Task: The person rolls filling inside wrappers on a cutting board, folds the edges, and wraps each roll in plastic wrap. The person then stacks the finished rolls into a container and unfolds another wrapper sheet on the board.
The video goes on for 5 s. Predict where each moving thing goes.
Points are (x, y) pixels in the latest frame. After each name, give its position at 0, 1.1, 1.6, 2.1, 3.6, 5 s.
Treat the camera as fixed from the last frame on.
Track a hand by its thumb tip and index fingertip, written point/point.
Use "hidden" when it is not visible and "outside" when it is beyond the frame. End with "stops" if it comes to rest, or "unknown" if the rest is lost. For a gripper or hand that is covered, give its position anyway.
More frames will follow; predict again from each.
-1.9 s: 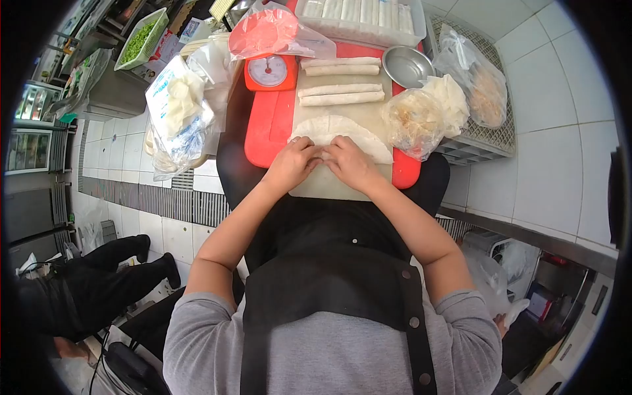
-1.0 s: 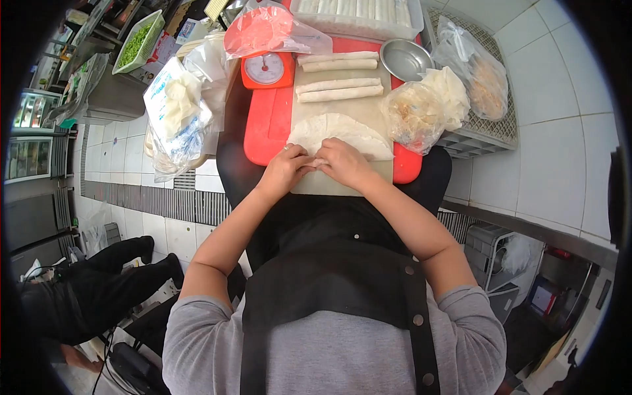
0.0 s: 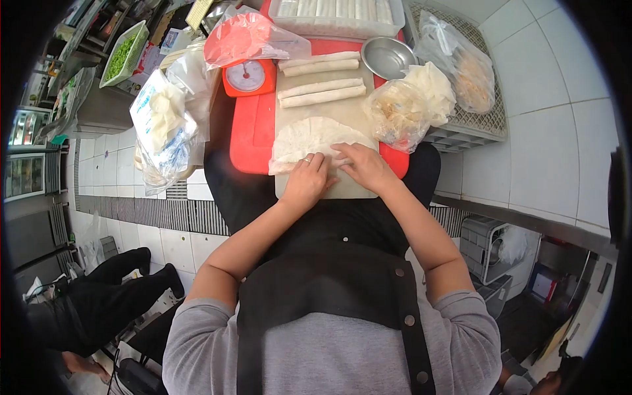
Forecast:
left hand: (334, 179)/(329, 159) (359, 177)/(359, 157) (314, 182)/(307, 163) (293, 183)/(296, 171) (275, 156)/(271, 147) (327, 161)/(335, 135)
right hand: (345, 170)/(335, 148) (378, 168)/(362, 146) (347, 169)/(343, 163) (350, 173)/(343, 168) (284, 186)/(280, 163) (346, 164)/(357, 153)

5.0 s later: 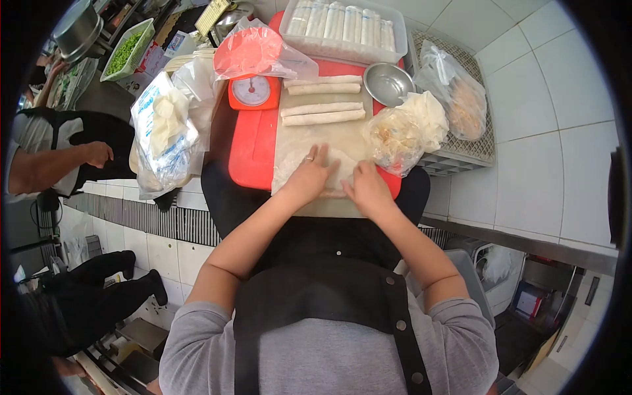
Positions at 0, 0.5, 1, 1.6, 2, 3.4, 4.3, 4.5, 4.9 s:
left hand: (324, 180)/(334, 156) (312, 177)/(318, 159) (338, 182)/(346, 167) (313, 181)/(322, 157) (324, 181)/(325, 166) (318, 203)/(322, 191) (315, 194)/(320, 183) (314, 193)/(319, 181) (306, 189)/(311, 177)
right hand: (343, 185)/(353, 175) (383, 83)/(383, 77) (375, 156)/(369, 148) (342, 202)/(361, 179) (356, 195)/(366, 193) (335, 203)/(335, 194) (329, 194)/(329, 183) (329, 192)/(328, 184) (328, 189)/(329, 183)

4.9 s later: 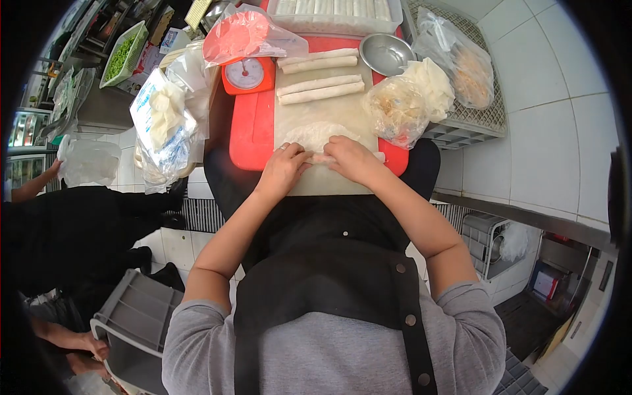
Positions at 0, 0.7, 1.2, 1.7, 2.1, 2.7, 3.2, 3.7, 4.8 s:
white spring roll wrapper with filling: (320, 149) (320, 147) (317, 148) (318, 146) (320, 147) (320, 144) (323, 138) (322, 132) (319, 130)
left hand: (307, 167)/(311, 154) (313, 167)/(316, 156) (299, 164)/(301, 150) (309, 159)/(311, 146) (314, 161)/(317, 146) (314, 152)/(318, 137) (316, 146)/(318, 133) (315, 140)/(315, 129) (308, 136)/(314, 124)
right hand: (330, 165)/(331, 159) (330, 162)/(329, 154) (326, 160)/(328, 155) (326, 155)/(326, 151) (327, 156)/(323, 148) (330, 149)/(326, 140) (334, 145)/(330, 134) (330, 136)/(326, 126) (337, 137)/(334, 128)

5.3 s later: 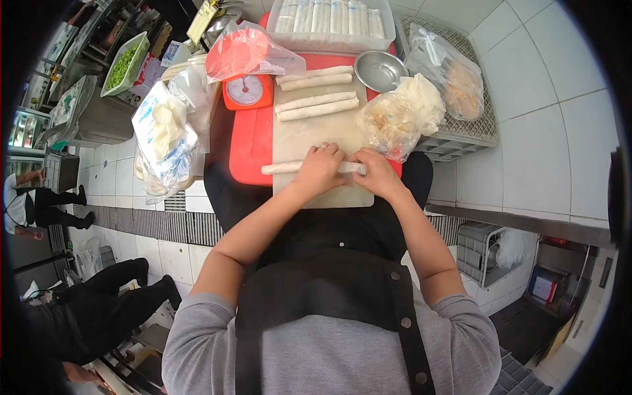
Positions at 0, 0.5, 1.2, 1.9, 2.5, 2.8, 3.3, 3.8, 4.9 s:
white spring roll wrapper with filling: (314, 168) (346, 141) (287, 137) (335, 135) (331, 144) (307, 133) (307, 135) (336, 130) (333, 147)
left hand: (344, 179)/(347, 157) (367, 150)/(356, 147) (313, 120)/(304, 142) (350, 130)/(344, 121) (351, 139)/(337, 142) (331, 112)/(323, 140) (329, 118)/(319, 147) (355, 123)/(350, 131) (356, 143)/(341, 152)
right hand: (355, 173)/(352, 162) (391, 95)/(395, 79) (391, 64)/(383, 61) (341, 148)/(348, 135) (325, 162)/(339, 155) (342, 81)/(349, 70) (397, 68)/(388, 64) (367, 126)/(353, 118) (334, 159)/(341, 150)

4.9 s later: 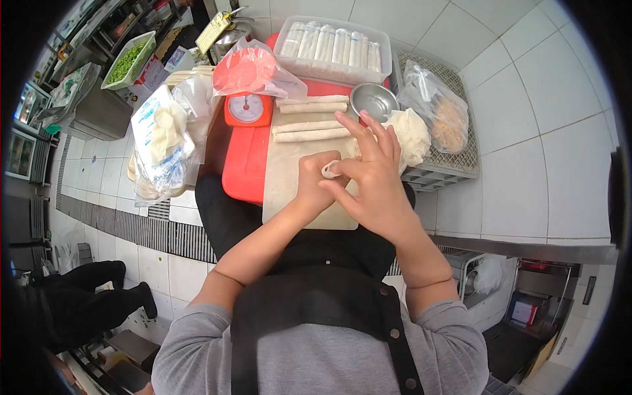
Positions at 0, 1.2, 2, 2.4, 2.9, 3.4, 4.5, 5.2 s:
white spring roll wrapper with filling: (330, 171) (325, 170) (330, 191) (333, 188) (337, 171) (347, 171) (297, 151) (272, 154)
left hand: (349, 168)/(336, 176) (346, 161)/(331, 174) (356, 187)/(350, 188) (354, 185)/(347, 187) (361, 183)/(348, 177) (358, 190)/(342, 116) (287, 109)/(289, 109) (283, 126)/(280, 152)
right hand: (332, 181)/(338, 174) (335, 172)/(337, 166) (341, 174)/(342, 169) (348, 179)/(347, 179) (362, 168)/(359, 167) (353, 176)/(351, 161) (328, 185)/(313, 186) (331, 150)/(332, 145)

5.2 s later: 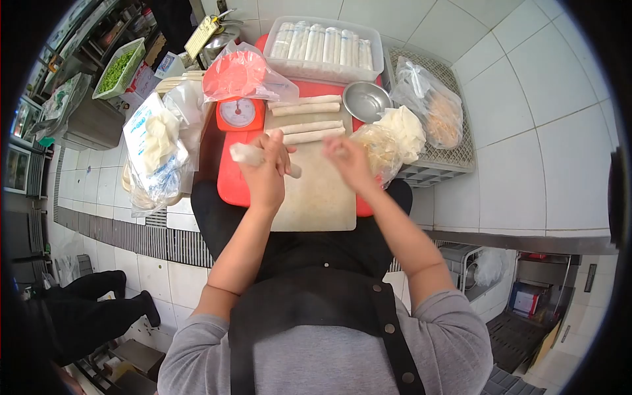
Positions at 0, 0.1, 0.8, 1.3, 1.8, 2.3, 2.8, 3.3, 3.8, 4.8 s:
white spring roll wrapper with filling: (267, 161) (267, 165) (315, 166) (323, 163) (319, 165) (316, 162) (316, 167) (322, 169) (330, 175) (327, 171)
left hand: (276, 131)/(274, 158) (296, 145)/(288, 166) (336, 157)/(322, 174) (336, 156)/(338, 146) (336, 157)/(323, 168) (333, 153)/(319, 169) (331, 152)/(319, 169) (338, 159)/(325, 174) (352, 174)/(341, 177) (348, 173)/(332, 179)
right hand: (326, 152)/(326, 146) (346, 112)/(347, 104) (374, 113)/(366, 104) (332, 173)/(329, 164) (322, 175)/(325, 168) (323, 189)/(321, 176) (332, 180)/(329, 166) (331, 177)/(328, 170) (338, 171)/(340, 168) (356, 165)/(343, 162)

